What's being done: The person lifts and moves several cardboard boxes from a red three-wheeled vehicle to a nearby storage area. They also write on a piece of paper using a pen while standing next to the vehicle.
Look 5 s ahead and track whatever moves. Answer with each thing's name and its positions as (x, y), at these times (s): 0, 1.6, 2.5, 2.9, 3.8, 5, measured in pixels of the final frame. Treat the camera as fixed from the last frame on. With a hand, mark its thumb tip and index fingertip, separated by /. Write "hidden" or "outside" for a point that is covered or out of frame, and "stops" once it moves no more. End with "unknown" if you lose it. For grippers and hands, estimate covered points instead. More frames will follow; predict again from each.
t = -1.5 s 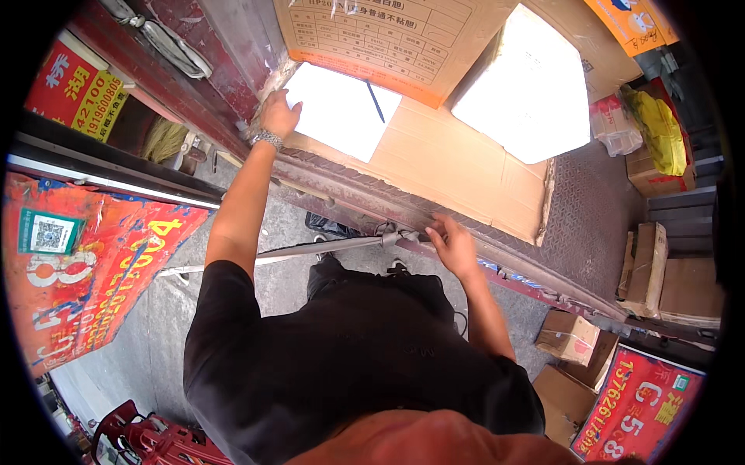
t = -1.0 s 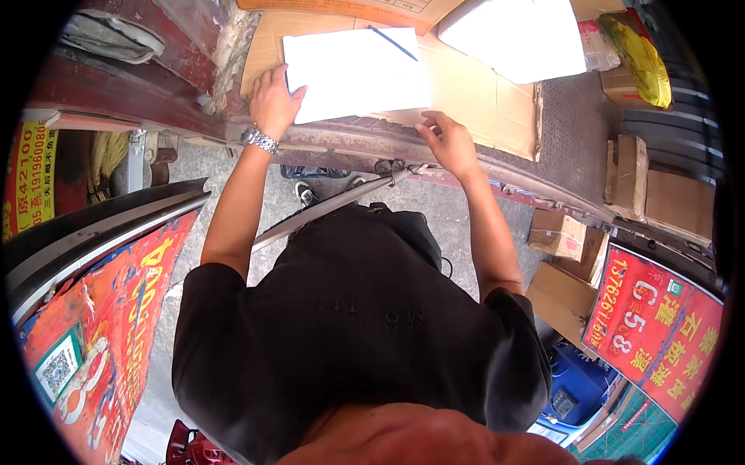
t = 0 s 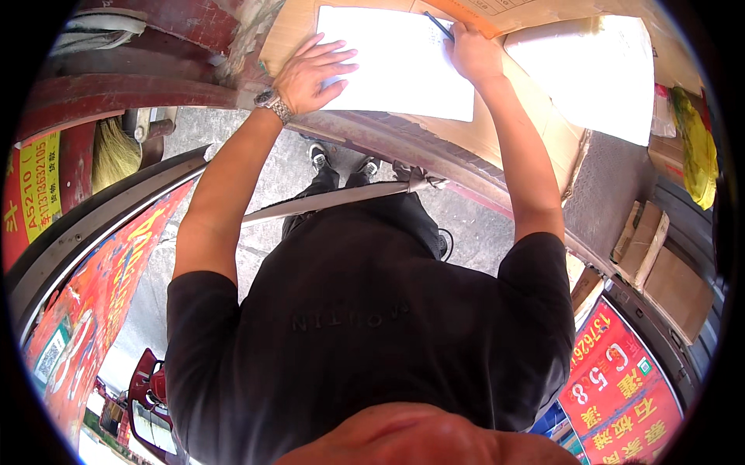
black pen: (440, 27) (426, 50) stops
right hand: (450, 37)/(459, 35) (399, 45)/(415, 60) stops

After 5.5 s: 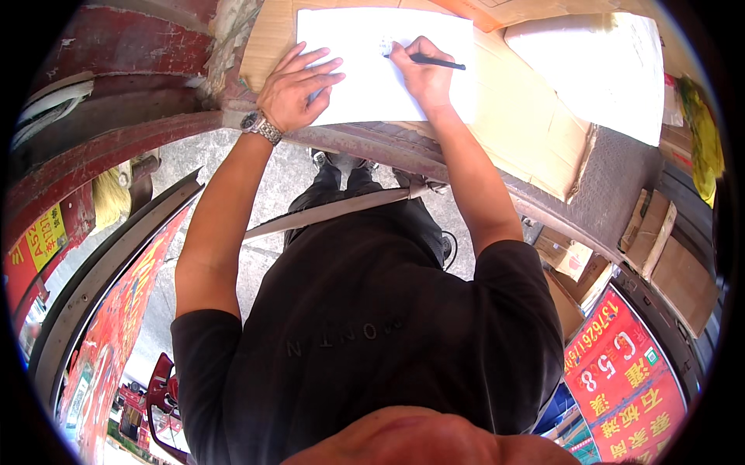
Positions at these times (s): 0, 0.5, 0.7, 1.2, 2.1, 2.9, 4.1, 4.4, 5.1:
white paper pad: (380, 67) (380, 67) (380, 67) (380, 67) (380, 67) (381, 64) (393, 61) (436, 91) (436, 91)
black pen: (426, 60) (426, 59) (427, 60) (431, 63) (451, 36) (415, 21) (432, 33) stops
right hand: (393, 47)/(408, 61) (395, 47)/(410, 60) (395, 47)/(410, 61) (400, 48)/(415, 63) (415, 35)/(419, 30) (426, 43)/(431, 35) (391, 301)/(392, 303) (408, 289)/(408, 286) (422, 279)/(422, 273)

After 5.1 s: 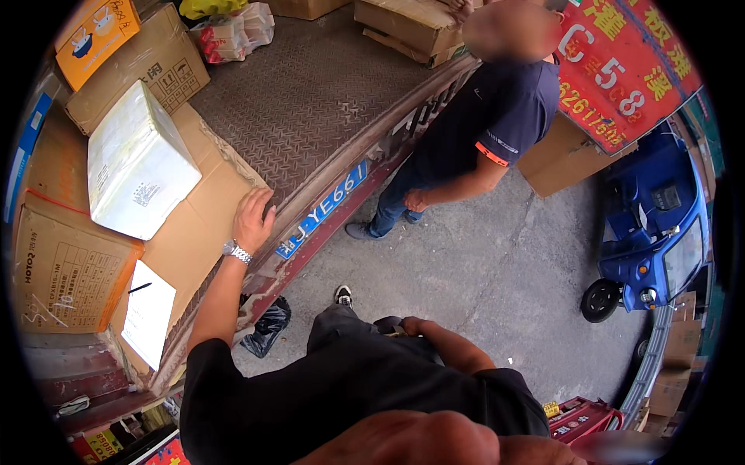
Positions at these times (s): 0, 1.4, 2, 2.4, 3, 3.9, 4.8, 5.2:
left hand: (272, 207)/(270, 191) (125, 142)/(100, 127) (146, 136)/(127, 132) (146, 151)/(149, 117) (147, 179)/(150, 136) (155, 181)/(160, 150) (145, 196)/(160, 167) (193, 53)/(198, 74)
right hand: (401, 337)/(400, 333) (429, 308)/(431, 308) (397, 290)/(401, 283) (332, 188)/(305, 175) (337, 198)/(307, 197) (325, 192)/(313, 190) (189, 41)/(233, 24) (180, 36)/(237, 49)

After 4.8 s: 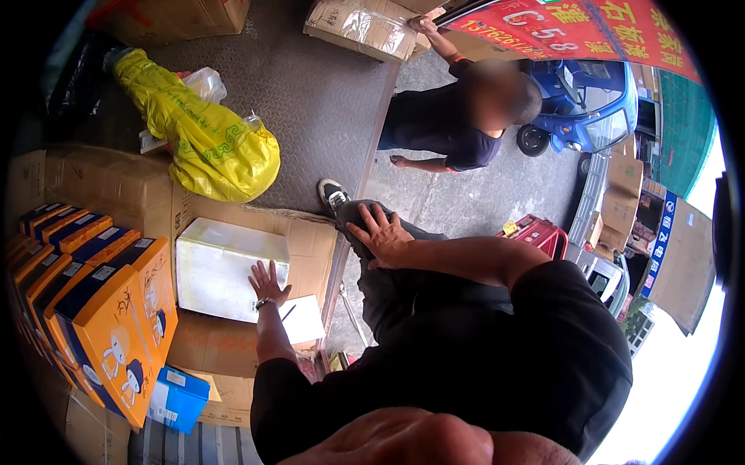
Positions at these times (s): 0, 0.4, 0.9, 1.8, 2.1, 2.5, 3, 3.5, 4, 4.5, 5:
long yellow wrapped bundle: (204, 130) (204, 130) (204, 130) (168, 108) (94, 93) hidden hidden hidden hidden hidden hidden
cardboard box with red tape: (175, 17) (175, 17) (175, 17) (175, 17) (175, 17) (175, 17) (175, 17) (175, 17) (175, 17) (175, 17) (205, 7)
left hand: (290, 286)/(269, 264) (274, 218)/(272, 214) (236, 196)/(251, 204) (198, 176)/(221, 170) (55, 187)/(82, 165) unknown
right hand: (373, 266)/(350, 223) (387, 276)/(376, 241) (367, 249)/(376, 223) (304, 233)/(320, 210) (244, 127)/(271, 105) outside outside outside outside outside outside

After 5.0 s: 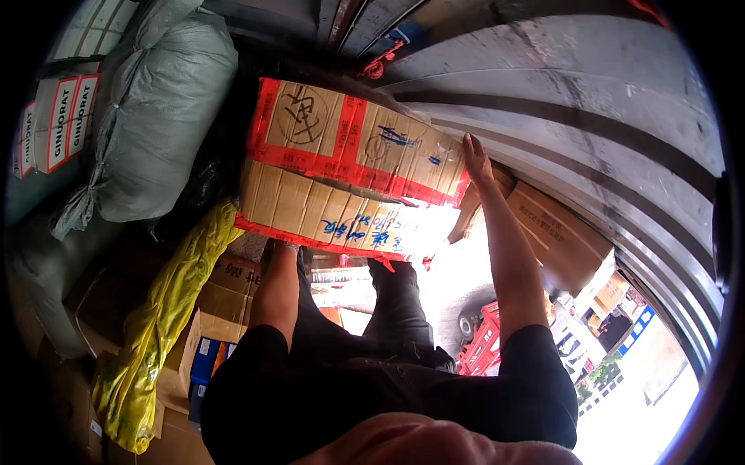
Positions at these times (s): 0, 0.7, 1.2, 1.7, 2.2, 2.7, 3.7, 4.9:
long yellow wrapped bundle: (163, 316) (163, 316) (163, 316) (163, 316) (183, 347) (204, 332) (359, 414) (381, 128)
cardboard box with red tape: (353, 169) (353, 178) (362, 176) (378, 166) (355, 172) stops
left hand: (262, 211)/(277, 197) (276, 211)/(288, 202) (279, 214)/(294, 208) (295, 233)/(287, 230) (194, 341)/(178, 313) (200, 344)/(191, 329) (146, 393)/(203, 353) (257, 94)/(315, 51)
right hand: (467, 136)/(467, 133) (482, 153)/(486, 165) (490, 175)/(482, 182) (468, 166)/(490, 173) (361, 316)/(369, 295) (374, 323)/(386, 309) (462, 295)/(444, 273) (316, 392)/(318, 381)

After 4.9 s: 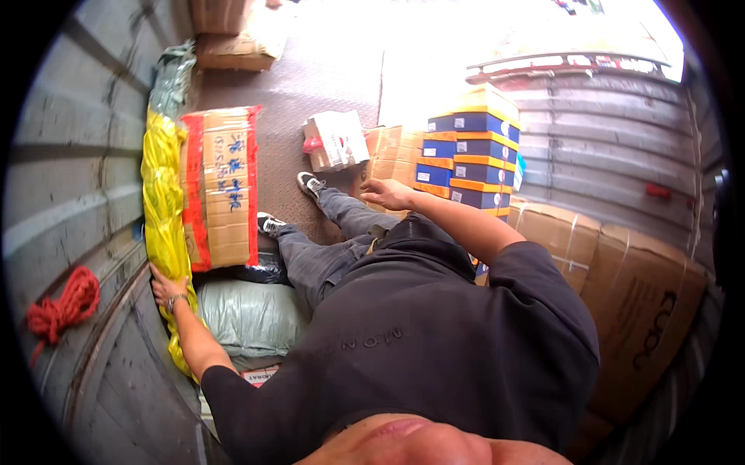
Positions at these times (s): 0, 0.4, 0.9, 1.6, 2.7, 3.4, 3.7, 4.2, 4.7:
left hand: (184, 279)/(149, 263) (211, 241)/(178, 243) (311, 238)/(295, 230) (297, 249)/(284, 248) (270, 246)/(261, 244) (230, 230)/(224, 228) (254, 234)/(248, 237) (194, 36)/(190, 44) outside
right hand: (363, 196)/(365, 188) (430, 191)/(432, 185) (408, 159)/(408, 145) (382, 132)/(374, 123) (430, 196)/(429, 192) (420, 197)/(419, 191) (415, 173)/(413, 169) (414, 153)/(412, 152) (432, 188)/(429, 191)

